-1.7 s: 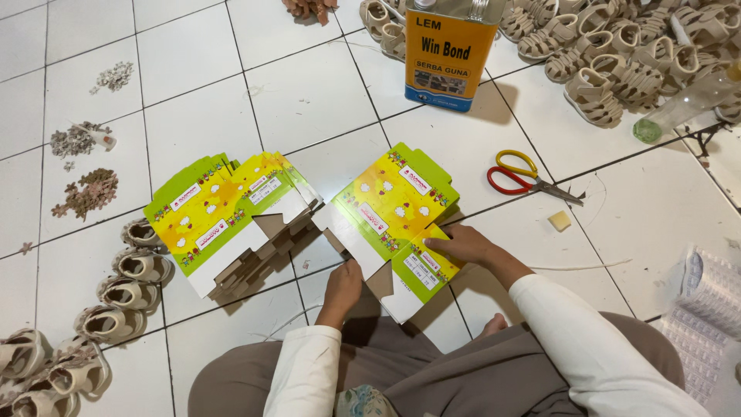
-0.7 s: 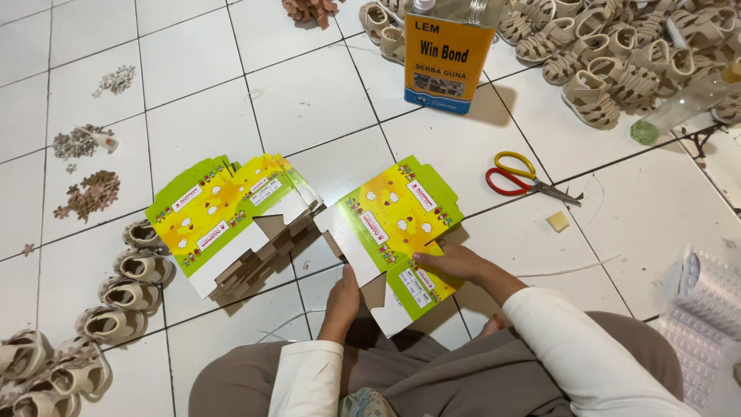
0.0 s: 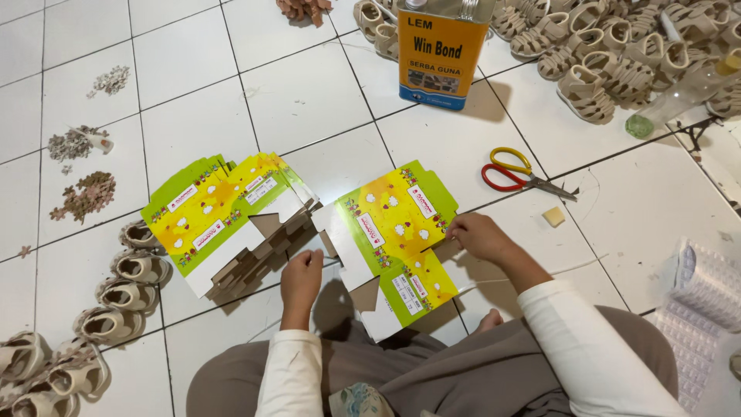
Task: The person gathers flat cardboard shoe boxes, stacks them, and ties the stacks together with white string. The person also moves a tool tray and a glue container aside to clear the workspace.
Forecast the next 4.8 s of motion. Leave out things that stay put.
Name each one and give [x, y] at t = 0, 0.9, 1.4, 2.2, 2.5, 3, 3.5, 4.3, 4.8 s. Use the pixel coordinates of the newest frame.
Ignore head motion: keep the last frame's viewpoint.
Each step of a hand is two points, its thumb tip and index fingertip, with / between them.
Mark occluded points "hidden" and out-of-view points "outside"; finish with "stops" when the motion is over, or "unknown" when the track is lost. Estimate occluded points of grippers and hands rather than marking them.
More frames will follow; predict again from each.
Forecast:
white string: [331, 262] [462, 195] [462, 189] [424, 236] [384, 262] [373, 260] [418, 241] [425, 244] [435, 239]
left hand: [319, 251]/[317, 267] [307, 248]/[318, 243] [313, 245]/[325, 257] [305, 241]/[325, 246] [462, 232]/[463, 225] [469, 214]/[458, 210] [413, 214]/[407, 236] [415, 219]/[413, 221] [437, 239]/[427, 244]
right hand: [451, 235]/[449, 240] [452, 211]/[450, 218] [452, 208]/[449, 221] [428, 242]/[426, 239] [434, 229]/[424, 225] [437, 231]/[424, 223] [426, 230]/[430, 228] [439, 251]/[439, 249] [441, 248]/[438, 250]

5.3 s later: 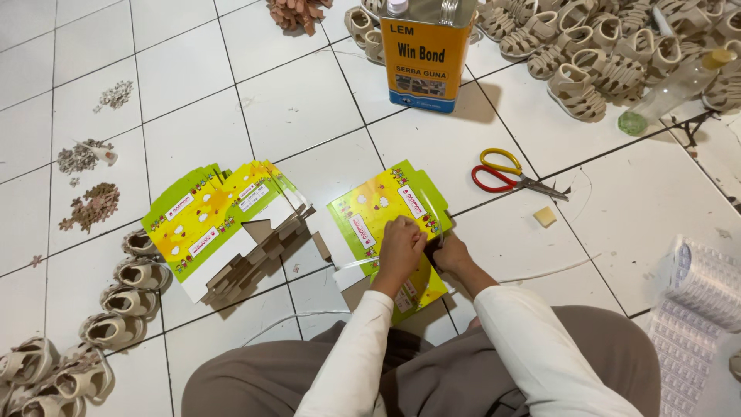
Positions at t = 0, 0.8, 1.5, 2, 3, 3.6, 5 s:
left hand: [426, 234]/[420, 237] [423, 246]/[415, 250] [420, 243]/[416, 247] [419, 243]/[415, 247] [420, 243]/[416, 247] [419, 242]/[416, 247] [413, 222]/[417, 224]
right hand: [428, 249]/[434, 236] [434, 252]/[434, 254] [432, 254]/[429, 249] [429, 254]/[426, 250] [431, 255]/[428, 252] [432, 249]/[434, 252] [425, 233]/[422, 234]

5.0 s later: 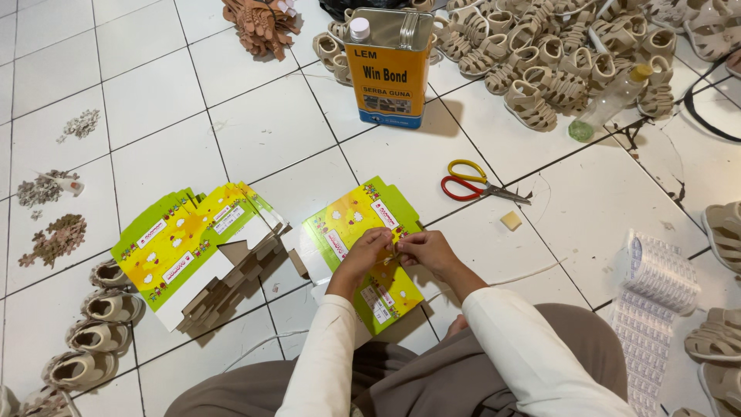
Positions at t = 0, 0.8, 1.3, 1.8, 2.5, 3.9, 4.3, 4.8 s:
stack of flat green-yellow shoe boxes: [359, 251] [359, 251] [359, 251] [359, 251] [359, 251] [359, 258] [365, 231] [372, 199]
white string: [394, 246] [403, 246] [402, 251] [399, 249] [399, 247] [280, 245] stops
left hand: [388, 234]/[393, 236] [398, 253]/[391, 250] [395, 252]/[388, 251] [392, 240]/[392, 244] [387, 234]/[391, 238] [317, 281]/[323, 281] [318, 274]/[335, 266] [312, 269]/[319, 261]
right hand: [400, 244]/[398, 246] [405, 240]/[403, 240] [405, 250]/[406, 245] [401, 247]/[400, 243] [414, 254]/[414, 255] [407, 213]/[403, 225] [405, 190]/[413, 174] [382, 199]/[394, 146]

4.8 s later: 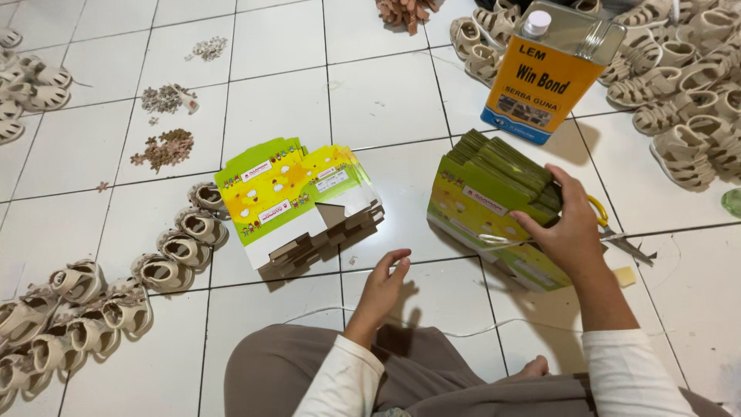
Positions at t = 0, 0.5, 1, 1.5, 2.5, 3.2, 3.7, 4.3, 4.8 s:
stack of flat green-yellow shoe boxes: [500, 211] [500, 209] [496, 212] [493, 206] [434, 42] [433, 68] stops
white string: [463, 335] [463, 335] [463, 335] [463, 335] [463, 335] [463, 335] [455, 291] [390, 273] [542, 252]
left hand: [408, 260]/[411, 253] [369, 248]/[374, 241] [380, 254]/[384, 250] [394, 260]/[397, 256] [403, 234]/[409, 236] [404, 233]/[412, 238] [440, 307]/[433, 296] [269, 283]/[270, 290] [231, 230]/[245, 230]
right hand: [514, 215]/[552, 164] [533, 272]/[556, 216] [536, 280]/[562, 234] [522, 279]/[551, 239] [431, 73]/[464, 64] [485, 332]/[478, 310] [469, 293]/[476, 292] [506, 254]/[528, 259] [436, 193]/[434, 190]

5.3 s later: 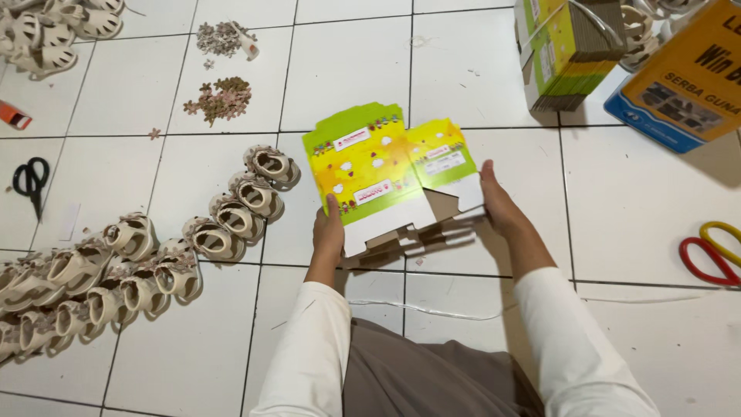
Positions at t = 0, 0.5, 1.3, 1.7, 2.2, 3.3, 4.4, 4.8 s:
stack of flat green-yellow shoe boxes: [394, 183] [458, 199] [472, 221] [476, 235] [479, 239] [477, 227] [487, 207] [483, 208]
left hand: [330, 197]/[332, 207] [383, 208]/[398, 211] [423, 268]/[417, 228] [401, 275]/[393, 213] [420, 274]/[407, 223] [422, 249]/[416, 227] [521, 215]/[441, 182] [495, 191]/[453, 152]
right hand: [488, 164]/[460, 177] [554, 245]/[546, 218] [549, 291]/[562, 217] [559, 298]/[589, 202] [575, 294]/[573, 233] [565, 277]/[571, 218] [510, 273]/[525, 209] [505, 204]/[524, 161]

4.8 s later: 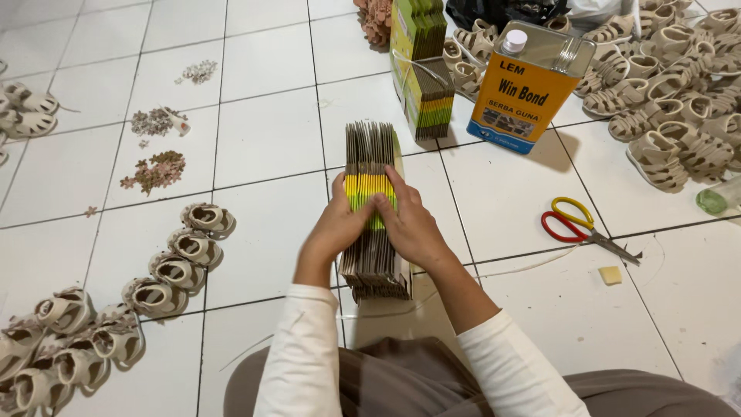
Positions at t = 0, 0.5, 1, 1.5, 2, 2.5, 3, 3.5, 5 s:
left hand: [371, 190]/[343, 172] [346, 191]/[343, 180] [359, 190]/[351, 181] [352, 198]/[340, 178] [361, 192]/[353, 192] [364, 193]/[357, 194] [355, 192]/[359, 189] [365, 196]/[359, 194] [368, 196]/[356, 196]
right hand: [378, 197]/[390, 168] [345, 215]/[387, 167] [357, 215]/[407, 154] [360, 212]/[410, 152] [362, 211]/[411, 153] [362, 210]/[410, 154] [364, 208]/[409, 154] [365, 204]/[409, 155] [369, 198]/[409, 153]

